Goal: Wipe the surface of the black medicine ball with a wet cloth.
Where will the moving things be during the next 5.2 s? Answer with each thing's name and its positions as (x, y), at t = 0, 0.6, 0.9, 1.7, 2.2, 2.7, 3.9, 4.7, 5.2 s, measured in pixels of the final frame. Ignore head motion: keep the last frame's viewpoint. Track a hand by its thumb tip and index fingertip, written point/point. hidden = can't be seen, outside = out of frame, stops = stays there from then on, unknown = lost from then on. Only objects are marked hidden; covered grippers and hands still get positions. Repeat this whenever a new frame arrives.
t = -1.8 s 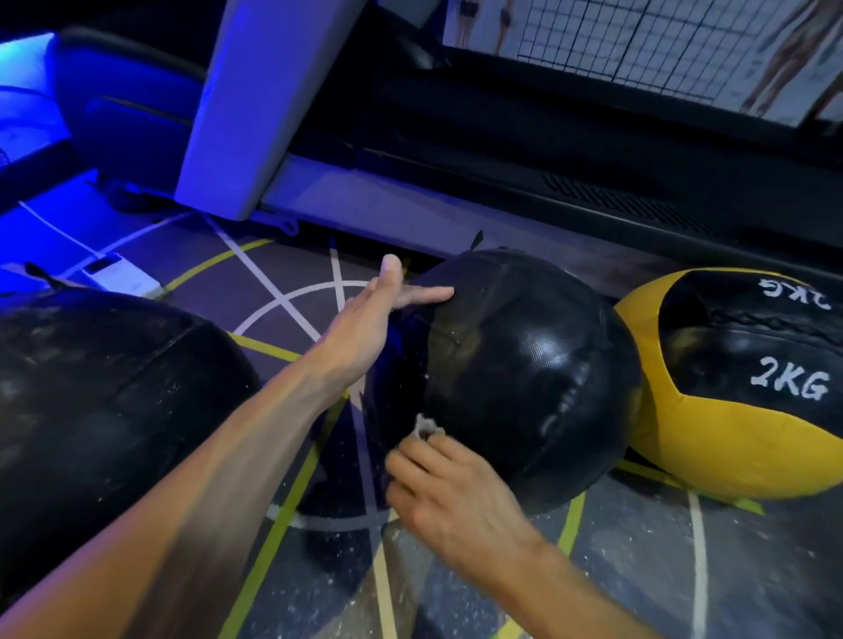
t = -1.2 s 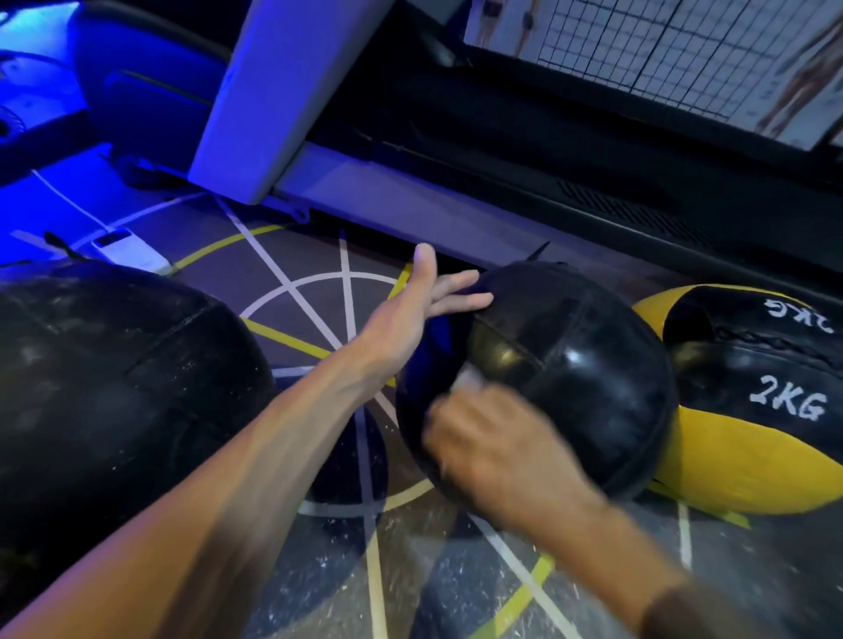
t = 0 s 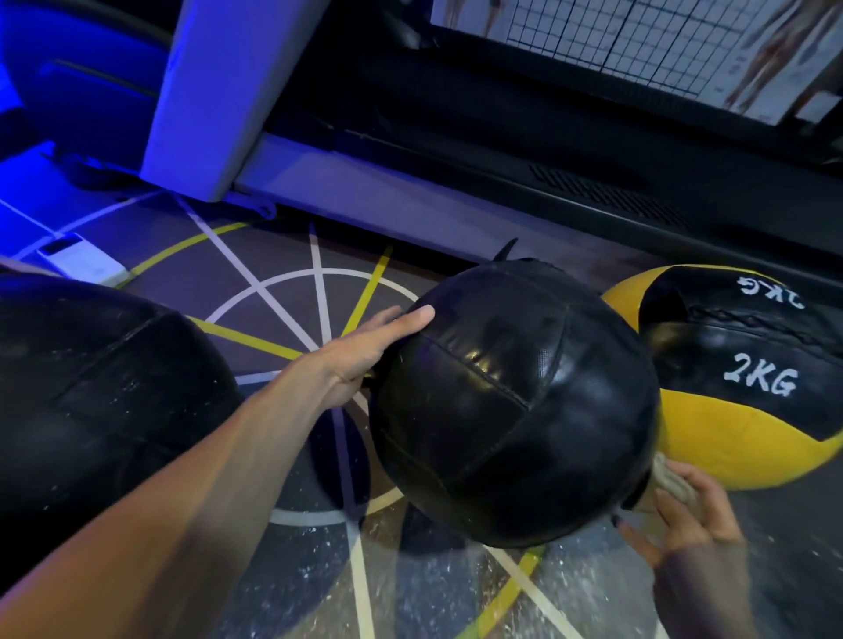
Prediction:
glossy black medicine ball: (514, 402) (439, 368) (448, 370) (460, 358) (476, 346) (474, 334) (483, 348) (494, 392) (503, 410)
small grey cloth: (669, 480) (584, 401) (593, 400) (517, 344) (482, 420) (427, 432) (428, 278) (431, 344) (382, 407)
left hand: (439, 311)/(422, 310) (366, 301)/(354, 278) (377, 301)/(369, 277) (410, 263)/(396, 249) (449, 270)/(412, 238) (454, 257)/(415, 231) (392, 200)/(435, 256) (343, 265)/(407, 287) (377, 252)/(428, 284)
right hand: (659, 486)/(665, 465) (576, 401)/(584, 378) (584, 385)/(586, 372) (500, 412)/(490, 384) (469, 482)/(451, 449) (431, 489)/(426, 481) (439, 315)/(428, 306) (422, 408)/(410, 380) (415, 475)/(409, 464)

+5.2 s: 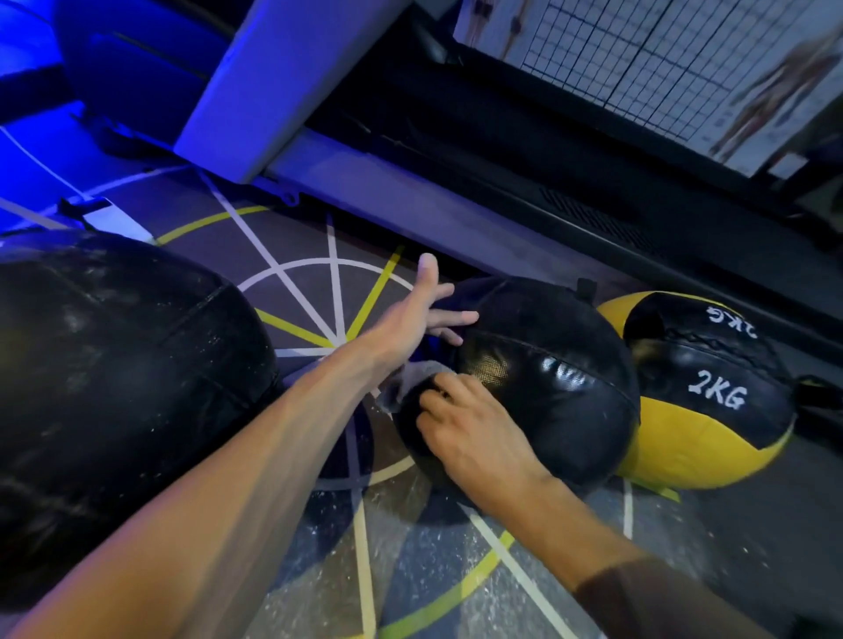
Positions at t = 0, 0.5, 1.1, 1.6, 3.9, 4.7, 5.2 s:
glossy black medicine ball: (516, 393) (497, 390) (508, 403) (513, 395) hidden (510, 308) (497, 306)
small grey cloth: (411, 383) (594, 489) (522, 494) (517, 412) hidden (608, 333) (516, 299)
left hand: (431, 251)/(458, 283) (482, 343)/(436, 304) (458, 382)/(425, 315) (465, 386)/(425, 323) unknown
right hand: (435, 443)/(431, 433) (617, 540)/(580, 480) (500, 537)/(498, 502) (473, 460)/(482, 426) unknown

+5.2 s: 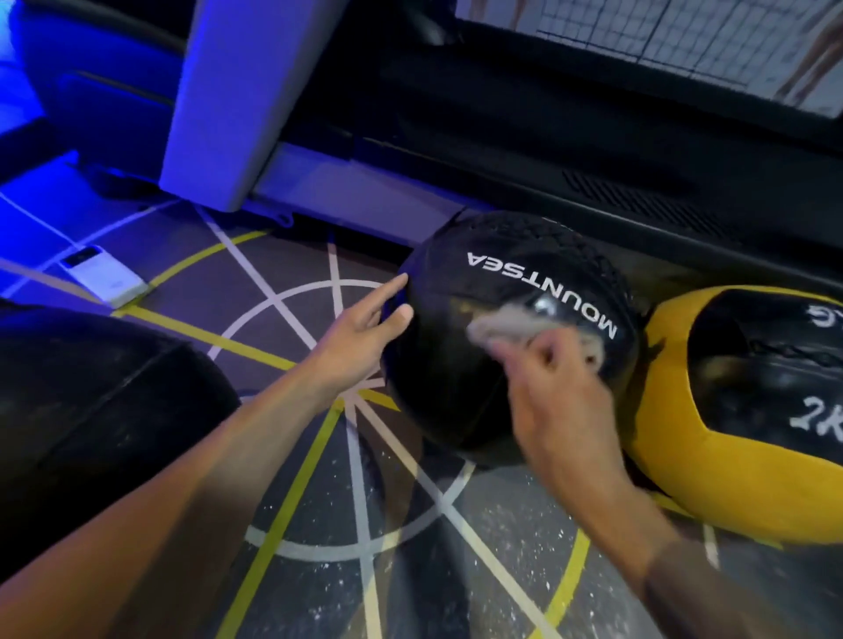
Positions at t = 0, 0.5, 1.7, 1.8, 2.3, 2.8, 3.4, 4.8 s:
glossy black medicine ball: (511, 337) (488, 333) (502, 316) (499, 314) (488, 312) (491, 315) (498, 325) (518, 325)
small grey cloth: (531, 333) (534, 319) (407, 305) (375, 321) (370, 289) (374, 298) (370, 397) (497, 169)
left hand: (413, 308)/(410, 274) (461, 385)/(465, 358) (423, 323)/(403, 283) (387, 336)/(380, 323) (379, 299)/(379, 284) (378, 313)/(380, 306) (389, 384)/(418, 394) (493, 183)/(488, 205)
right hand: (510, 367)/(498, 338) (518, 359)/(511, 283) (493, 328)/(493, 275) (486, 324)/(486, 272) (474, 321)/(475, 270) (484, 317)/(476, 266) (481, 318)/(478, 261) (509, 394)/(576, 340)

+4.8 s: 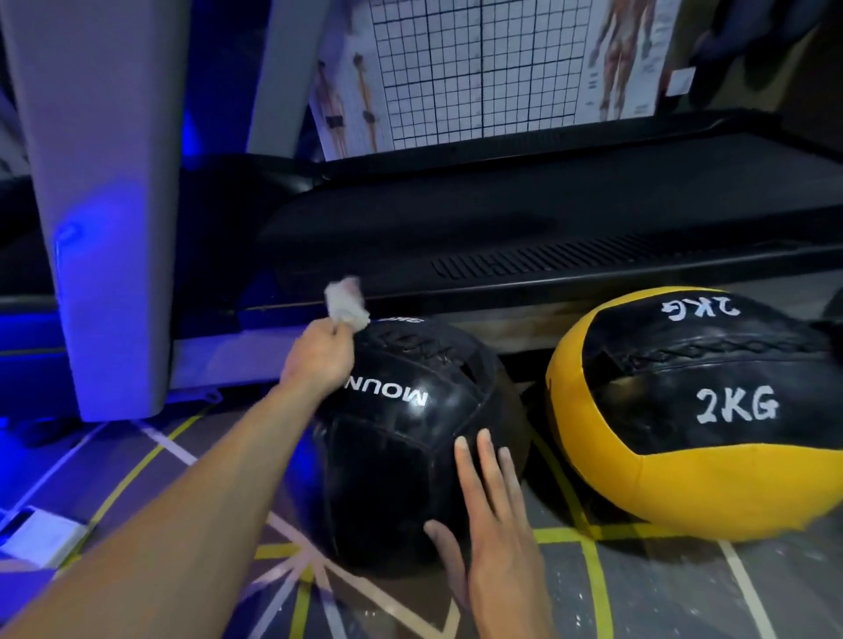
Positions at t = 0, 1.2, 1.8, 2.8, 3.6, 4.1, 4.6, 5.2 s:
small grey cloth: (346, 304) (519, 359) (370, 337) outside outside outside outside outside
left hand: (345, 320)/(356, 333) (510, 368)/(491, 369) (355, 348)/(362, 363) outside outside outside outside outside
right hand: (425, 518)/(461, 437) (420, 529)/(451, 445) (468, 511)/(502, 438) (486, 571)/(486, 537) outside outside outside outside

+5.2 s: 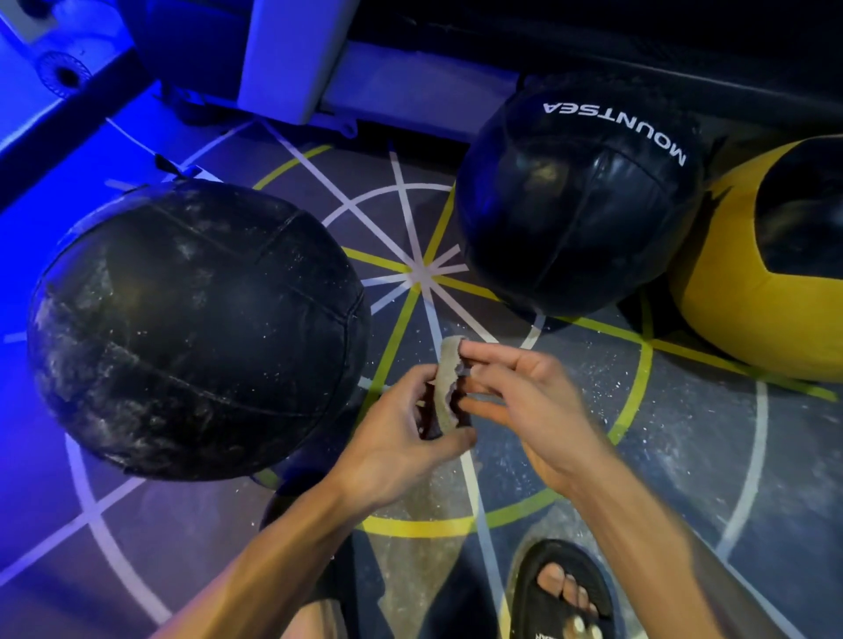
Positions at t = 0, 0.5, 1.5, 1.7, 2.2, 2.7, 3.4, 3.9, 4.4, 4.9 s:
dusty black 3KG medicine ball: (198, 329) (198, 329) (198, 329) (198, 329) (198, 329) (198, 329) (198, 329) (198, 329) (198, 329) (216, 336)
small grey cloth: (447, 386) (463, 393) (423, 423) (417, 406) (432, 444) (460, 407) (428, 405) (457, 363) (377, 417) (408, 366)
left hand: (477, 431)/(463, 375) (441, 375)/(454, 397) (430, 391)/(438, 443) (435, 408)/(442, 412) (430, 406)/(425, 425) (439, 398)/(443, 370) (394, 321)/(411, 365) (417, 391)/(371, 261) (326, 391)/(358, 337) (118, 261)/(112, 244)
right hand: (473, 371)/(456, 345) (483, 360)/(483, 334) (435, 402)/(426, 392) (455, 366)/(430, 368) (450, 409)/(428, 403) (465, 376)/(490, 403) (461, 399)/(454, 393) (498, 384)/(488, 347) (386, 416)/(387, 367) (408, 373)/(404, 368)

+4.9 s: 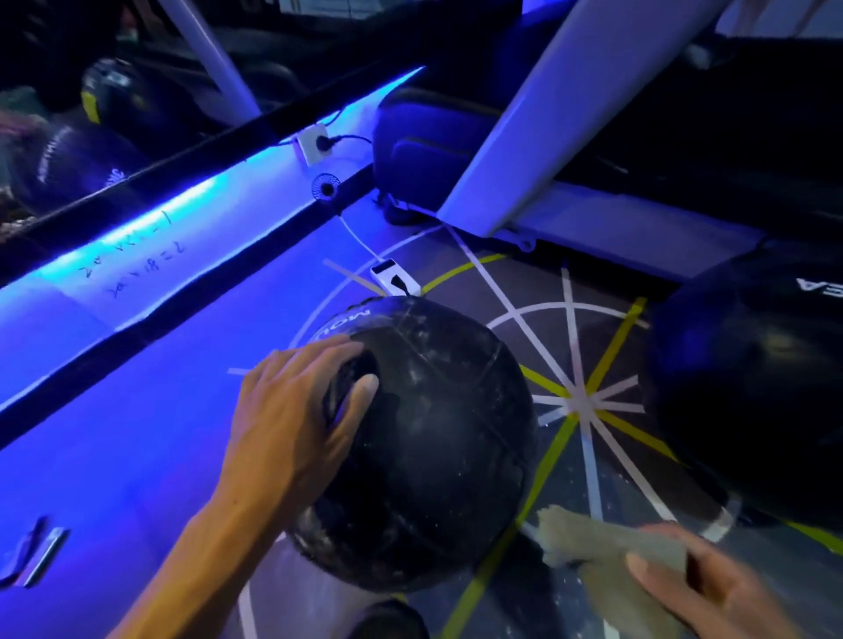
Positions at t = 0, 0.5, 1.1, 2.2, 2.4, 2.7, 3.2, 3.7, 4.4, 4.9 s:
dusty black 3KG medicine ball: (402, 443) (452, 506) (478, 529) (499, 606) (509, 628) (521, 627) (528, 636) outside outside outside
small grey cloth: (616, 569) (759, 595) outside (755, 567) (748, 596) outside outside outside hidden hidden
left hand: (371, 383)/(364, 360) (527, 570)/(528, 484) (427, 454)/(436, 397) outside outside outside (372, 624)/(356, 622) outside outside outside
right hand: (614, 577)/(612, 571) (790, 583)/(758, 564) outside (685, 447)/(694, 417) (638, 477)/(679, 500) (667, 497)/(740, 547) outside outside unknown

